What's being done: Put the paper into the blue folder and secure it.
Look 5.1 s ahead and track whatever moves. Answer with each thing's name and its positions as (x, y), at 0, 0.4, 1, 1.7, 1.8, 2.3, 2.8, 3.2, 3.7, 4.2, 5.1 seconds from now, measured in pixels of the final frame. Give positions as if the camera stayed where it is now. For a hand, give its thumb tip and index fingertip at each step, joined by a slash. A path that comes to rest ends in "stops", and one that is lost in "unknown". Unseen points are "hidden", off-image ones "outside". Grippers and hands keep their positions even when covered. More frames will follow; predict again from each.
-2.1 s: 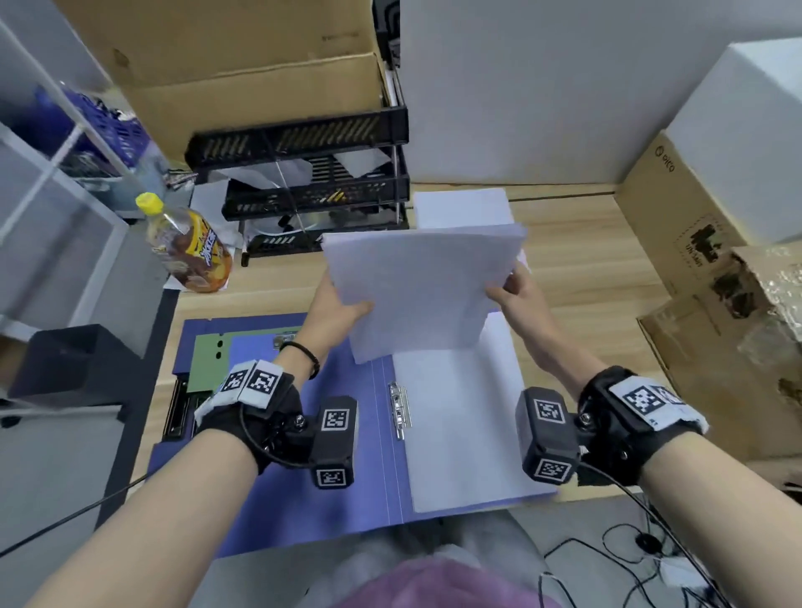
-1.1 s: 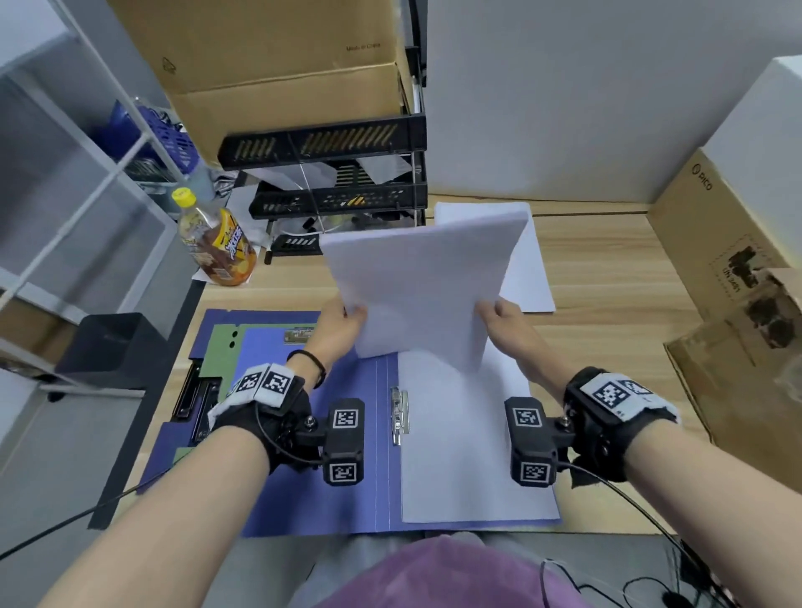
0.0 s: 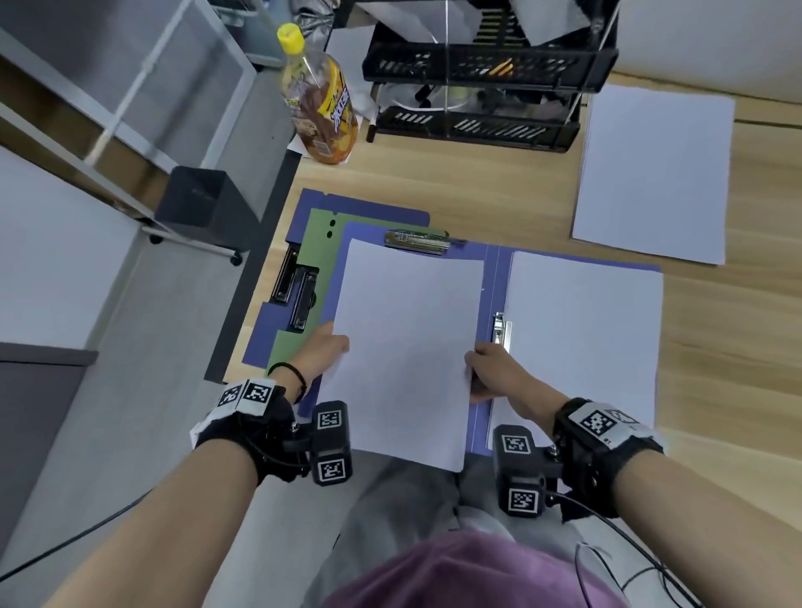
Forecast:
stack of white paper: (403, 351) (404, 342) (411, 331) (407, 329) (407, 329) (411, 327) (411, 327) (411, 327) (411, 327) (411, 327) (504, 345)
blue folder: (489, 338) (489, 338) (489, 338) (489, 338) (489, 338) (489, 338) (489, 338) (489, 338) (489, 338) (489, 338) (503, 356)
left hand: (346, 344)/(350, 334) (348, 338)/(358, 325) (356, 317)/(355, 291) (354, 280)/(355, 271) (364, 266)/(372, 257) (458, 247)/(461, 226) (427, 206)/(441, 217) (394, 213)/(401, 217) (396, 218)/(393, 215) (335, 260)/(337, 247) (485, 258)/(513, 257)
right hand: (472, 360)/(462, 365) (472, 353)/(457, 357) (477, 332)/(473, 311) (493, 308)/(490, 300) (509, 302)/(500, 292) (511, 250)/(507, 277) (498, 250)/(497, 274) (497, 253)/(496, 276) (496, 250)/(495, 276) (494, 266)/(486, 273) (521, 297)/(498, 289)

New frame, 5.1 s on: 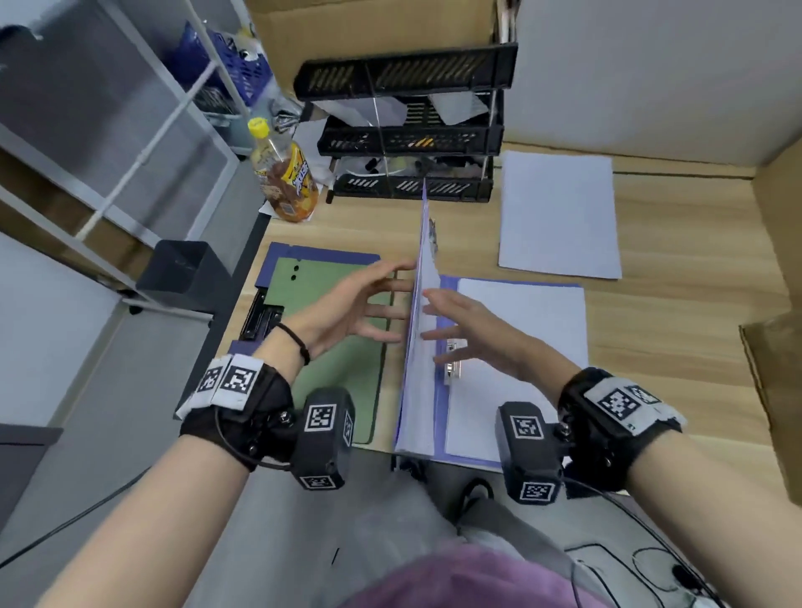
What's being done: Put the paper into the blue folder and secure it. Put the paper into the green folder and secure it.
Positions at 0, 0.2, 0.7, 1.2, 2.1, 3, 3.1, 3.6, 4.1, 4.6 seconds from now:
blue folder: (432, 357) (483, 354) (505, 369) (501, 355) (622, 232) (661, 241) (676, 242) (683, 234) stops
green folder with black interior: (328, 351) (328, 351) (328, 351) (328, 351) (328, 351) (328, 351) (328, 351) (328, 351) (306, 335) (341, 356)
left hand: (394, 265)/(419, 265) (487, 289)/(501, 287) (441, 394)/(460, 393) (465, 397)/(455, 349) (592, 250)/(591, 214) (629, 249)/(615, 228) (636, 262)/(634, 237) (623, 253)/(630, 241) (377, 284)/(385, 270) (270, 360)/(267, 341)
right hand: (427, 294)/(416, 295) (522, 288)/(489, 302) (592, 422)/(582, 410) (562, 406)/(566, 397) (648, 317)/(628, 305) (691, 297)/(686, 296) (688, 299)/(687, 298) (644, 312)/(630, 309) (482, 329)/(477, 321) (385, 353)/(380, 348)

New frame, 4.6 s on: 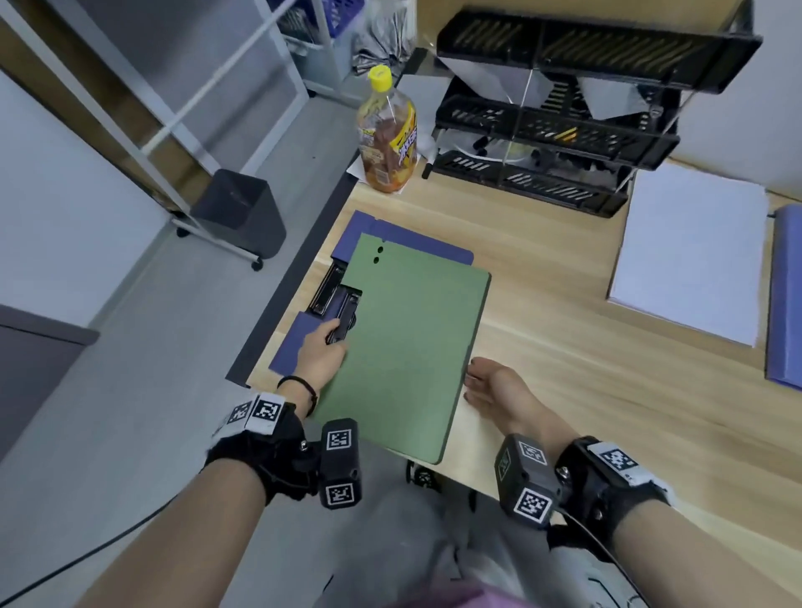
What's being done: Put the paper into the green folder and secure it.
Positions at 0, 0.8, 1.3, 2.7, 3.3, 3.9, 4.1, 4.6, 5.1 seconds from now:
green folder with black interior: (403, 345) (501, 393) (593, 406) (509, 379) (537, 388) stops
stack of white paper: (692, 251) (692, 251) (692, 251) (692, 251) (692, 251) (698, 243) (696, 243) (697, 240) (717, 297)
left hand: (345, 345)/(342, 320) (470, 370)/(453, 365) (532, 385)/(537, 387) (474, 343)/(467, 307) (608, 279)/(600, 270) (627, 261)/(628, 266) (628, 263)/(632, 259) (638, 264)/(642, 251) (659, 303)/(680, 281)
right hand: (471, 370)/(470, 364) (587, 445)/(572, 430) (702, 429)/(657, 421) (636, 411)/(626, 412) (737, 346)/(722, 339) (779, 302)/(769, 291) (773, 305)/(761, 300) (776, 300)/(766, 271) (779, 375)/(766, 349)

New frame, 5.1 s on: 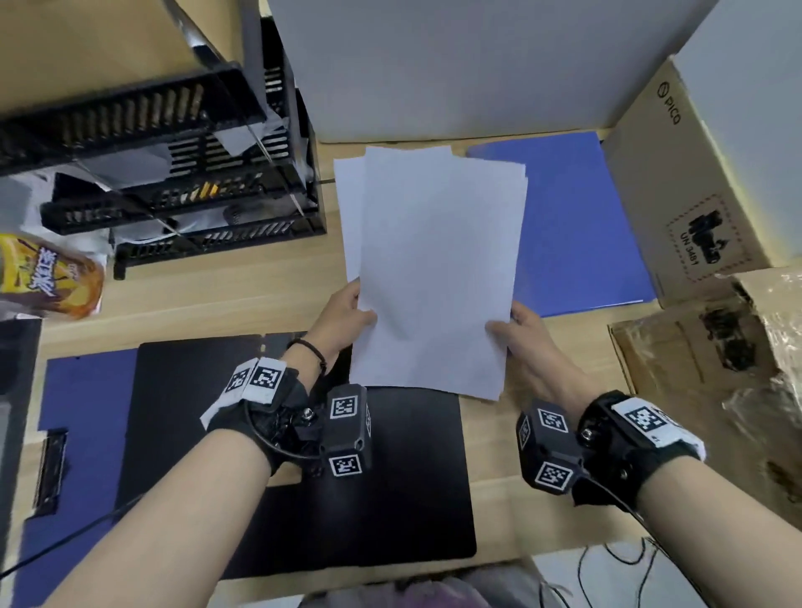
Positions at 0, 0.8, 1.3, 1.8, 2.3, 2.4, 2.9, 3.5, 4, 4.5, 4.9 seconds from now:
stack of white paper: (436, 273) (397, 326) (415, 415) (416, 428) (416, 428) (416, 428) (416, 428) (420, 415) (422, 422) (432, 432) (440, 445)
white paper sheets: hidden hidden (405, 233) (406, 226) (404, 226) (406, 228) (421, 226) (409, 425) (414, 433) (426, 448) (432, 471)
left hand: (373, 318)/(386, 285) (308, 346)/(330, 324) (333, 387)/(335, 394) (351, 293)/(360, 293) (355, 295)/(355, 278) (355, 297)/(354, 278) (354, 252)/(364, 256) (346, 413)/(341, 383) (351, 399)/(341, 399) (375, 414)/(363, 397) (377, 436)/(384, 421)
right hand: (493, 333)/(480, 309) (460, 347)/(443, 344) (476, 396)/(465, 393) (476, 276)/(474, 278) (470, 271)/(471, 262) (465, 280)/(457, 272) (491, 304)/(480, 281) (480, 451)/(471, 444) (469, 418)/(475, 414) (472, 434)/(502, 427) (477, 455)/(488, 443)

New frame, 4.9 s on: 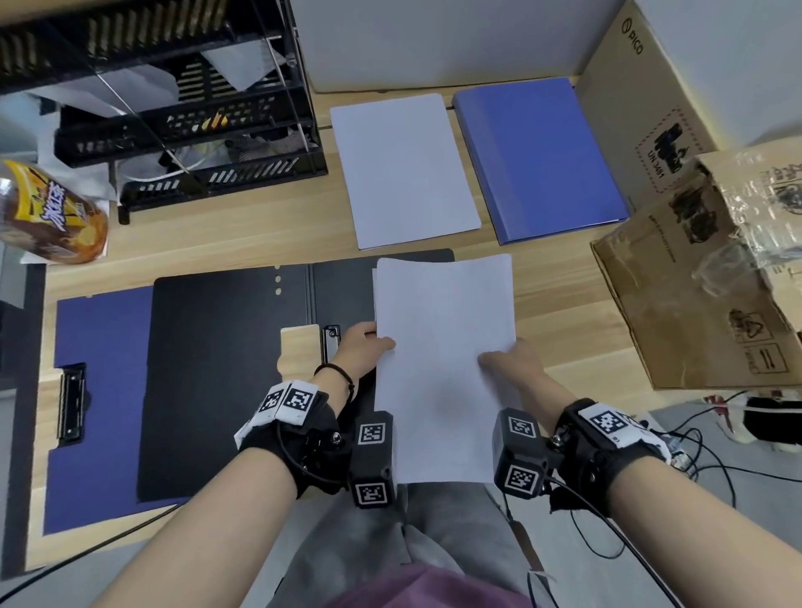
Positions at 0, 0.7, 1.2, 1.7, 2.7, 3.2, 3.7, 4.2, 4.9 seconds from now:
green folder with black interior: (294, 376) (294, 376) (294, 376) (294, 376) (294, 376) (294, 376) (341, 372) (327, 375) (326, 366)
stack of white paper: (445, 366) (426, 262) (402, 271) (421, 247) (425, 196) (445, 236) (492, 352) (432, 348) (413, 342)
white paper sheets: (445, 366) (426, 277) (405, 282) (428, 253) (431, 197) (452, 236) (498, 352) (435, 348) (413, 342)
left hand: (391, 345)/(396, 332) (342, 281)/(344, 257) (336, 295)/(343, 267) (351, 286)/(355, 262) (341, 240)/(354, 204) (365, 269)/(375, 250) (352, 357)/(325, 349) (338, 355)/(336, 344) (341, 358)/(346, 353)
right hand: (482, 359)/(489, 353) (501, 282)/(490, 248) (476, 292)/(460, 262) (486, 279)/(465, 259) (489, 205)/(467, 190) (506, 234)/(522, 257) (542, 338)/(526, 347) (484, 327)/(487, 339) (464, 322)/(452, 331)

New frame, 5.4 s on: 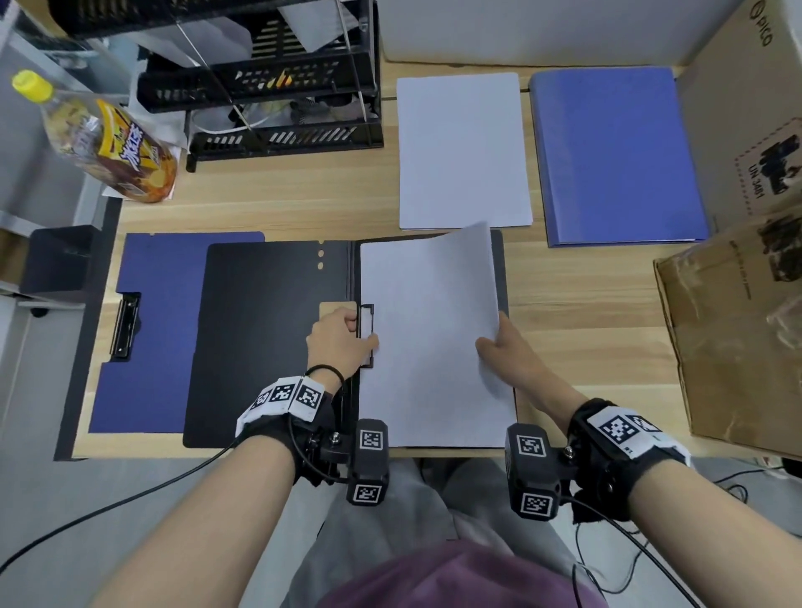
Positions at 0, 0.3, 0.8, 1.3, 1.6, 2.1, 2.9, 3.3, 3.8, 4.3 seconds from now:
green folder with black interior: (348, 338) (350, 340) (358, 343) (323, 349) (290, 364) (406, 360) (457, 254) (547, 163) (599, 147) (624, 144)
stack of white paper: (434, 338) (425, 338) (425, 338) (425, 338) (425, 338) (425, 338) (384, 234) (478, 139) (540, 143) (564, 141)
left hand: (374, 333)/(362, 319) (375, 336)/(359, 315) (234, 386)/(223, 365) (180, 385)/(189, 373) (208, 320)/(263, 317) (331, 359)/(339, 357) (380, 306)/(384, 274) (480, 192)/(483, 170) (532, 192)/(527, 163) (548, 197)/(557, 161)
right hand: (482, 342)/(474, 317) (522, 348)/(524, 327) (412, 366)/(403, 359) (365, 371)/(370, 362) (306, 274)/(285, 300) (463, 399)/(498, 379) (504, 330)/(531, 333) (578, 248)/(566, 240) (601, 235)/(603, 236) (602, 244)/(604, 242)

